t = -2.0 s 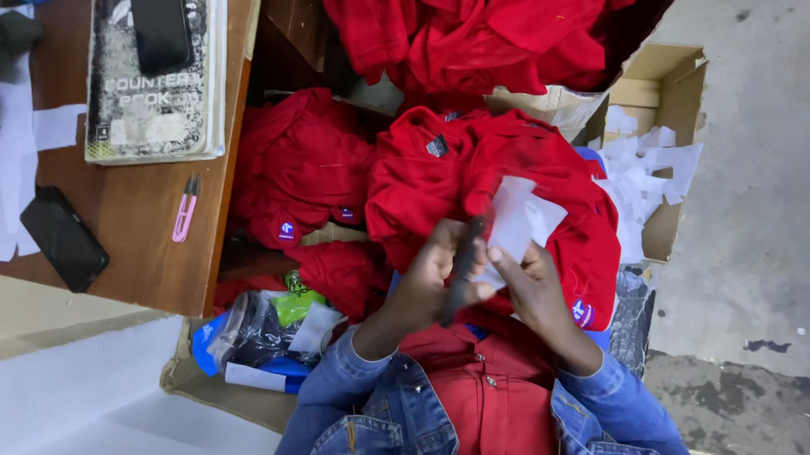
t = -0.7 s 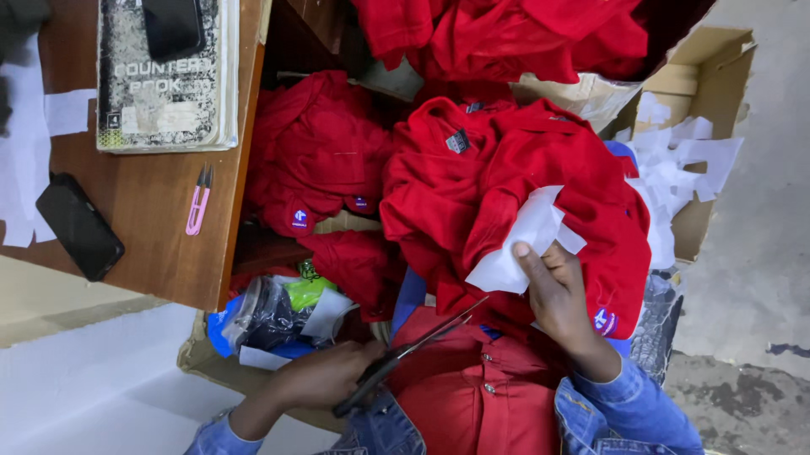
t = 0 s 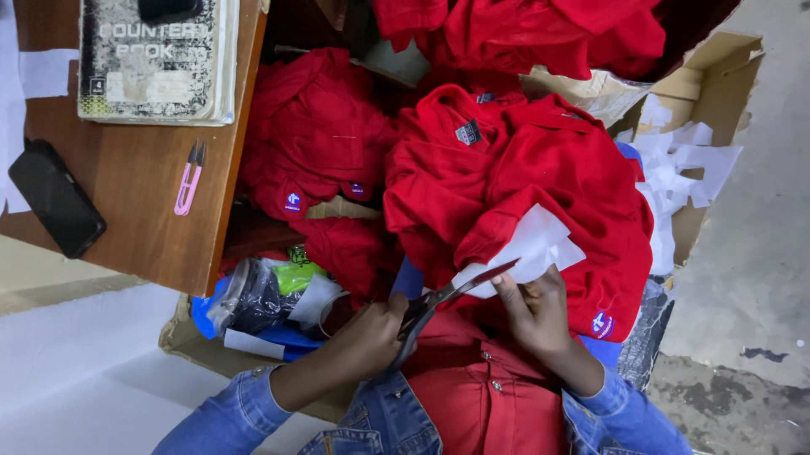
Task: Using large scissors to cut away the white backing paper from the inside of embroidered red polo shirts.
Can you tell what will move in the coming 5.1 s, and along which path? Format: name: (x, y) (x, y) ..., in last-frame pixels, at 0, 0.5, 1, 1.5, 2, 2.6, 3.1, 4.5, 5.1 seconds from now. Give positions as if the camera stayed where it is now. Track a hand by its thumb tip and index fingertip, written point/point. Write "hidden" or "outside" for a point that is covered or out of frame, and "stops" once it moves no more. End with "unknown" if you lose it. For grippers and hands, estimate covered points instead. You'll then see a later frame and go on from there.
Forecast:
large black-handled scissors: (437, 298) (456, 292) (439, 301) (442, 310) (490, 194) (481, 145) (476, 138) (471, 279) (455, 269)
red polo shirt: (551, 183) (553, 186) (553, 198) (596, 167) (549, 171) (535, 169) (563, 154) (541, 155) (550, 167)
white backing paper: (532, 250) (527, 266) (530, 290) (637, 199) (536, 228) (570, 207) (575, 226) (569, 227) (546, 251)
left hand: (412, 339)/(403, 320) (436, 330)/(428, 308) (372, 316)/(380, 300) (414, 331)/(415, 311) (522, 222)/(495, 181) (498, 192)/(483, 170) (509, 196)/(489, 170) (438, 321)/(432, 304) (418, 300)/(409, 280)
right hand: (499, 278)/(493, 284) (489, 295)/(487, 295) (571, 272)/(536, 277) (639, 194)/(663, 199) (529, 205)/(522, 229) (572, 203)/(568, 218) (531, 259)/(552, 266) (523, 259)/(528, 297) (549, 284)/(541, 253)

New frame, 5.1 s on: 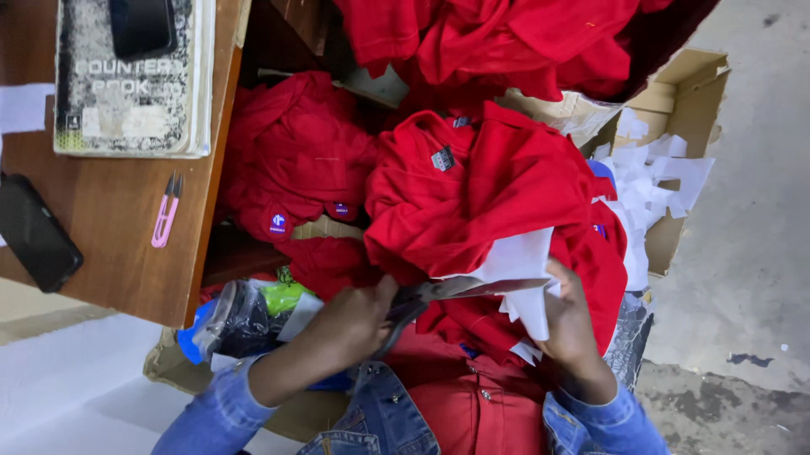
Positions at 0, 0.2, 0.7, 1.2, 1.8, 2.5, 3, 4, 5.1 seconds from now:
large black-handled scissors: (433, 291) (419, 293) (429, 303) (445, 309) (477, 294) (467, 296) (449, 292) (477, 299) (581, 142)
red polo shirt: (519, 190) (529, 194) (562, 188) (568, 185) (566, 191) (556, 195) (563, 202) (592, 209) (599, 210)
white backing paper: (519, 272) (519, 287) (593, 271) (614, 268) (573, 284) (538, 291) (544, 317) (544, 333) (683, 184)
left hand: (397, 323)/(387, 303) (360, 313)/(365, 295) (389, 332)/(386, 310) (414, 334)/(407, 314) (433, 328)/(428, 307) (418, 326)/(417, 304) (376, 298)/(394, 281) (413, 324)/(419, 307) (558, 170)/(534, 153)
right hand: (523, 304)/(514, 274) (555, 264)/(516, 257) (604, 273)/(614, 231) (630, 266)/(628, 231) (576, 296)/(568, 297) (530, 315)/(533, 304) (546, 296)/(544, 286) (533, 316)/(526, 315) (694, 172)/(728, 179)

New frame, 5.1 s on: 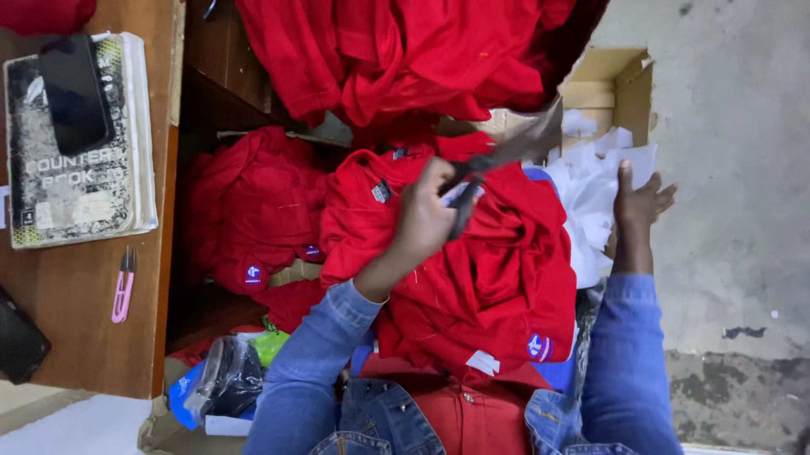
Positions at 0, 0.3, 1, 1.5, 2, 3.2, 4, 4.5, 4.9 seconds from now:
large black-handled scissors: (487, 162) (166, 164) (207, 188) (260, 226) (366, 254) (420, 221) (418, 204) (424, 218) (388, 200)
red polo shirt: (487, 227) (396, 204) (256, 169) (277, 203) (260, 220) stops
red polo shirt: (364, 215) (364, 215) (364, 215) (364, 215) (425, 251) (410, 238) (411, 226) (413, 234) (413, 206)
white backing paper: (614, 177) (589, 189) hidden hidden hidden hidden hidden hidden hidden
white backing paper: hidden hidden hidden hidden hidden (504, 278) (485, 283) (519, 276) (451, 277)
left hand: (473, 190)/(449, 178) (299, 173)/(256, 158) (190, 203)/(166, 208) (274, 240)/(252, 251) (392, 303)/(380, 272) (440, 267)/(435, 244) (429, 237)/(416, 219) (429, 257)/(423, 256) (401, 237)/(402, 219)
right hand: (622, 164)/(657, 164) (468, 275)/(462, 203) (463, 168)/(456, 161) (499, 329)/(478, 253) (549, 228)/(541, 256) (520, 254)/(518, 220) (537, 254)/(494, 255) (516, 267)/(500, 244) (456, 297)/(468, 302)

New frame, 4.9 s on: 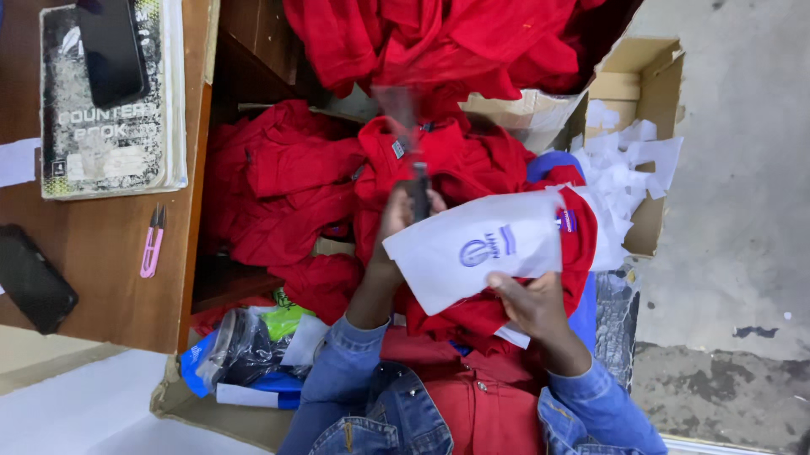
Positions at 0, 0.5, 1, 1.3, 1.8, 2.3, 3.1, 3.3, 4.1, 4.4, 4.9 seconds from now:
large black-handled scissors: (418, 171) (365, 197) (428, 229) (458, 330) (462, 300) (470, 297) (456, 297) (439, 300) (432, 306) (436, 303) (440, 303)
red polo shirt: (449, 171) (433, 177) (443, 194) (459, 200) (432, 198) (429, 201) (426, 204) (424, 202) (410, 204) (414, 204) (426, 202)
white backing paper: (478, 248) (485, 240) (513, 234) (578, 191) (552, 209) (560, 218) (535, 239) (517, 257) (522, 262) (513, 278) (512, 288)
left hand: (428, 207)/(429, 191) (433, 248)/(412, 217) (464, 289)/(448, 266) (440, 366)/(432, 351) (450, 354)/(439, 326) (461, 342)/(445, 323) (424, 335)/(412, 318) (378, 323)/(381, 315) (405, 344)/(390, 331) (405, 346)/(399, 329) (404, 340)/(391, 320)
right hand: (485, 265)/(496, 271) (491, 288)/(569, 255) (537, 250)/(521, 254) (601, 234)/(582, 211) (539, 275)/(554, 262) (541, 283)/(546, 278) (533, 268)/(560, 227) (543, 273)/(516, 251) (501, 281)/(503, 297) (487, 296)/(498, 328) (502, 292)/(489, 284)

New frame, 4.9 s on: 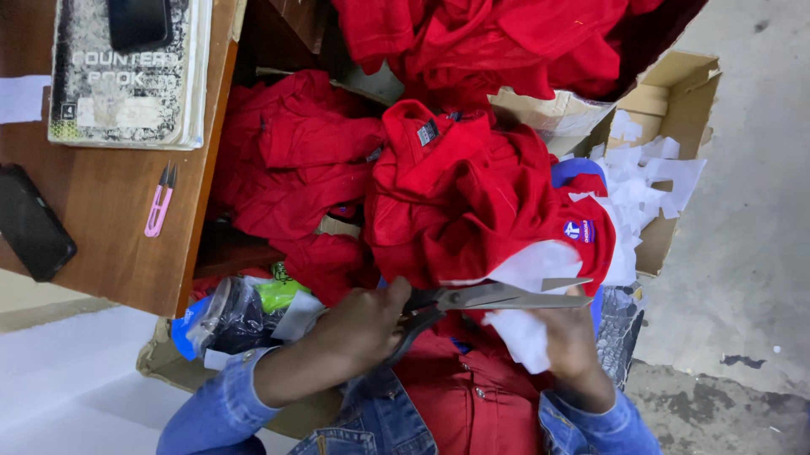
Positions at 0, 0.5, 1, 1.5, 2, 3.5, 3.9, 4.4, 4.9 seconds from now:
large black-handled scissors: (451, 300) (437, 307) (451, 297) (466, 297) (461, 304) (455, 194) (427, 325) (423, 306) (430, 308)
red polo shirt: (458, 196) (462, 199) (463, 199) (467, 197) (466, 200) (474, 201) (468, 199) stops
white backing paper: (529, 293) (594, 283) (549, 281) (545, 296) (554, 320) (516, 298) (539, 284) (558, 280) (548, 279)
left hand: (410, 331)/(399, 310) (380, 334)/(382, 312) (420, 341)/(414, 316) (429, 334)/(425, 306) (421, 335)/(408, 315) (454, 235)/(436, 218) (409, 351)/(397, 335) (394, 342)/(387, 330) (401, 346)/(392, 335)
right hand: (519, 297)/(505, 287) (600, 294)/(578, 269) (554, 278)/(546, 291) (538, 295)/(528, 298) (558, 286)/(560, 284) (515, 278)/(525, 272) (541, 253)/(564, 242) (568, 245)/(590, 240) (557, 248)/(580, 241)

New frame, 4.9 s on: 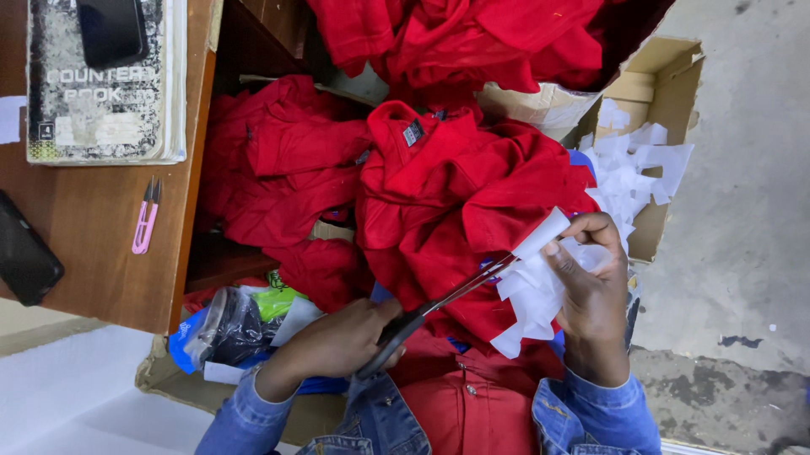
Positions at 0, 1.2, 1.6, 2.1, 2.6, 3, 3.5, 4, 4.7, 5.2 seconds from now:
large black-handled scissors: (424, 311) (463, 266) (545, 187) (285, 102) (377, 126) (328, 101) (110, 125) (372, 130) (359, 149) (351, 162)
red polo shirt: (458, 196) (460, 189) (456, 170) (399, 146) (435, 150) (405, 134) (322, 83) (383, 148) (304, 170) (278, 165)
white backing paper: (538, 278) (511, 295) (678, 174) (639, 162) hidden hidden hidden hidden hidden hidden
red polo shirt with blue logo: hidden hidden (514, 270) (514, 270) (466, 257) (447, 229) (447, 229) (447, 229) (428, 211) (448, 208)
left hand: (397, 351)/(388, 340) (433, 316)/(426, 295) (527, 241)/(496, 175) (289, 112)/(255, 121) (396, 167)/(366, 145) (365, 136)/(336, 114) (214, 105)/(194, 105) (383, 174)/(339, 135) (231, 174)/(220, 174) (379, 198)/(363, 187)
right hand: (547, 246)/(569, 237) (524, 279)/(531, 273) (686, 173)/(707, 175) (568, 241)/(549, 212) (522, 262)/(507, 251) (454, 142)/(452, 82) (440, 118)/(428, 96) (381, 162)/(375, 124) (425, 188)/(413, 159) (511, 244)/(502, 210)

